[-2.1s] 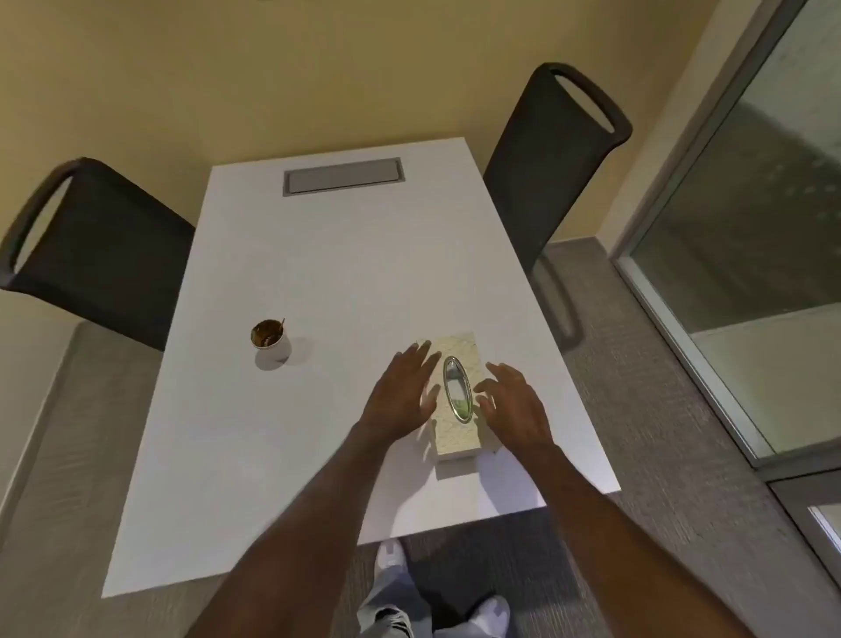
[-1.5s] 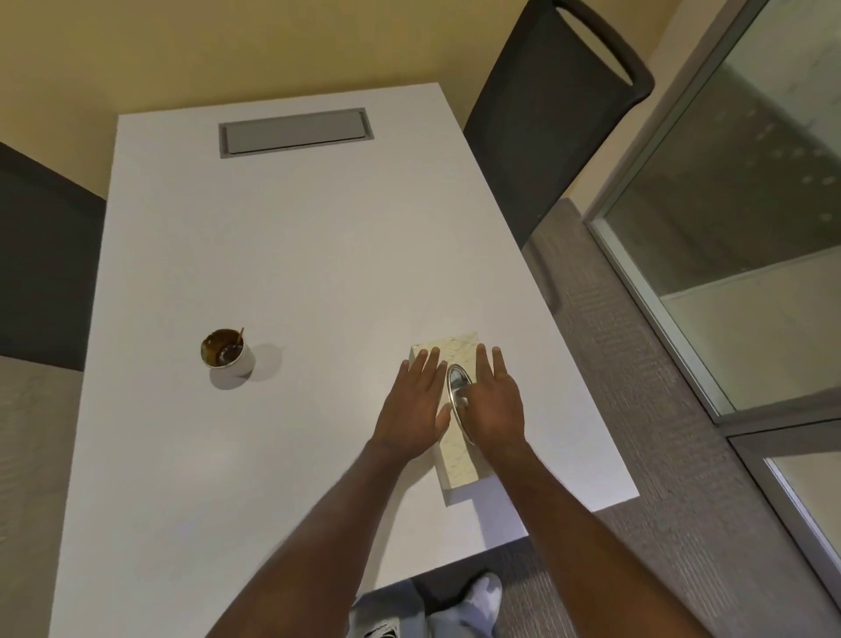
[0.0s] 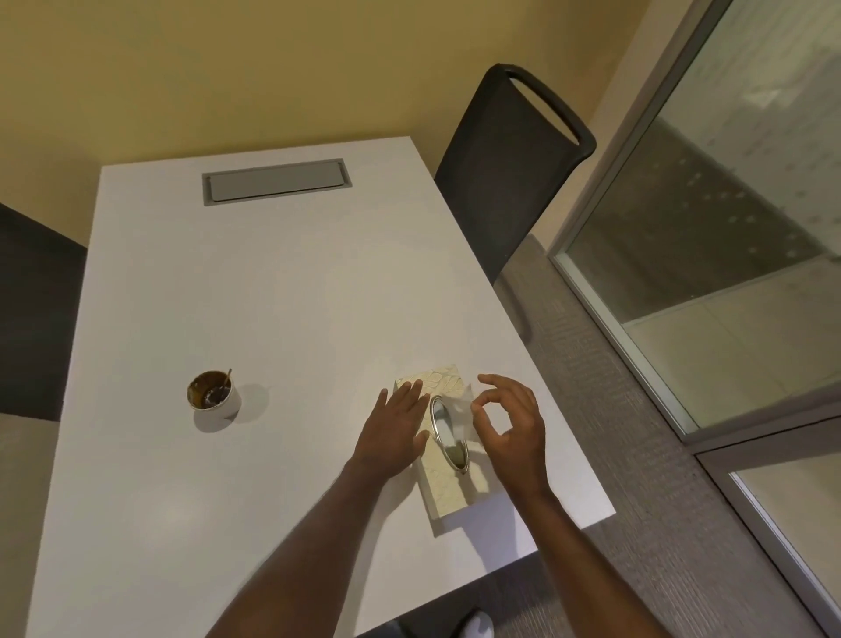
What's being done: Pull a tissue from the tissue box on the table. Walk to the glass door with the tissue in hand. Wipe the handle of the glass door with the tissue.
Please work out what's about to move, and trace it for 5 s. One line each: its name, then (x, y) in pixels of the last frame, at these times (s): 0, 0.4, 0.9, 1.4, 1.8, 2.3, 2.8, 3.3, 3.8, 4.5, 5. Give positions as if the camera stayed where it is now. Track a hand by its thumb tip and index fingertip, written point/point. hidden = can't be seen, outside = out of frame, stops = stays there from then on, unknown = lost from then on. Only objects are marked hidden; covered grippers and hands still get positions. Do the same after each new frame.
white paper tissue: (459, 417) (517, 374) (766, 421) outside outside outside outside outside outside outside outside
left hand: (427, 428)/(425, 393) (494, 344)/(512, 339) (756, 383)/(783, 361) outside outside outside outside outside outside outside outside
right hand: (474, 407)/(477, 402) (539, 362)/(542, 362) (803, 391)/(802, 393) outside outside outside outside outside outside outside outside

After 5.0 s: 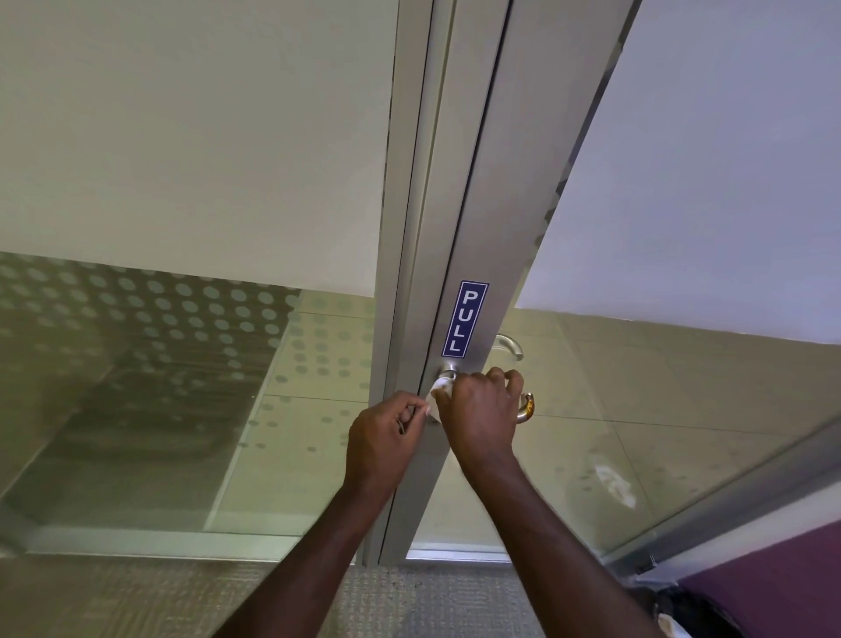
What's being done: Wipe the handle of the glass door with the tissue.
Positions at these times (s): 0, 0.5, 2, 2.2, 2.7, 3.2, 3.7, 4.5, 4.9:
white paper tissue: (439, 393) (433, 393) (502, 414) (527, 402) (533, 399) (517, 422) (424, 419) (501, 390) (504, 401)
left hand: (427, 410)/(426, 410) (426, 406)/(424, 404) (435, 397)/(434, 394) (443, 388)/(441, 389) (439, 379)/(439, 378) (412, 384)/(415, 385) (379, 389)/(381, 389) (509, 395)/(482, 385) (507, 408)/(506, 377)
right hand: (452, 411)/(458, 413) (444, 379)/(459, 392) (518, 420)/(503, 406) (557, 411)/(525, 395) (542, 408)/(531, 417) (523, 428)/(508, 418) (425, 425)/(413, 412) (506, 400)/(506, 405) (498, 407)/(506, 406)

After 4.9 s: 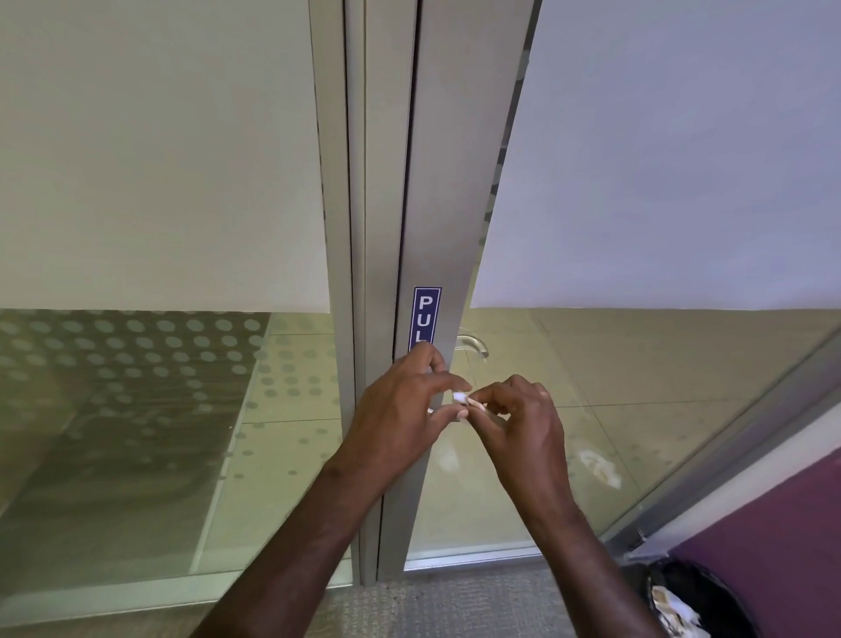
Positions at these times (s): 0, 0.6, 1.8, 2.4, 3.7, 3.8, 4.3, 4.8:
white paper tissue: (467, 400) (477, 407) (451, 422) (415, 406) (410, 400) (409, 393) hidden hidden
left hand: (469, 406)/(466, 376) (458, 405)/(452, 399) (439, 435)/(434, 431) (395, 453)/(399, 442) (392, 463)/(400, 455) (396, 464)/(402, 454) (397, 456)/(400, 447) (396, 438)/(398, 436)
right hand: (462, 406)/(470, 404) (503, 399)/(493, 398) (460, 415)/(462, 421) (409, 407)/(434, 414) (420, 379)/(428, 396) (415, 389)/(422, 401) (415, 400)/(417, 400) (429, 406)/(425, 405)

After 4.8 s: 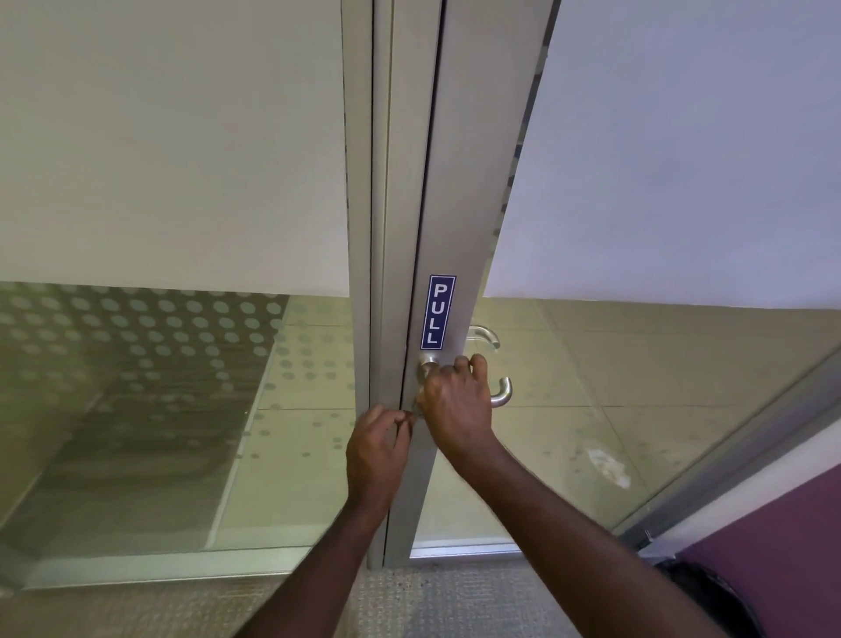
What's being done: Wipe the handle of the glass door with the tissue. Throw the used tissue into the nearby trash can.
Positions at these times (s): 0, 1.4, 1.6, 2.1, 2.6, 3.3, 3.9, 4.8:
white paper tissue: hidden (426, 388) (454, 404) (502, 393) (505, 390) (435, 402) (461, 396) (542, 401)
left hand: (407, 421)/(409, 419) (423, 448)/(396, 392) (429, 443)/(402, 390) (433, 434)/(410, 391) (433, 436)/(409, 392) (394, 444)/(369, 400) (384, 451)/(362, 407) (479, 480)/(469, 433)
right hand: (441, 391)/(437, 390) (431, 385)/(439, 397) (454, 405)/(452, 403) (521, 396)/(500, 375) (514, 387)/(500, 383) (438, 414)/(434, 399) (467, 402)/(458, 392) (559, 395)/(541, 394)

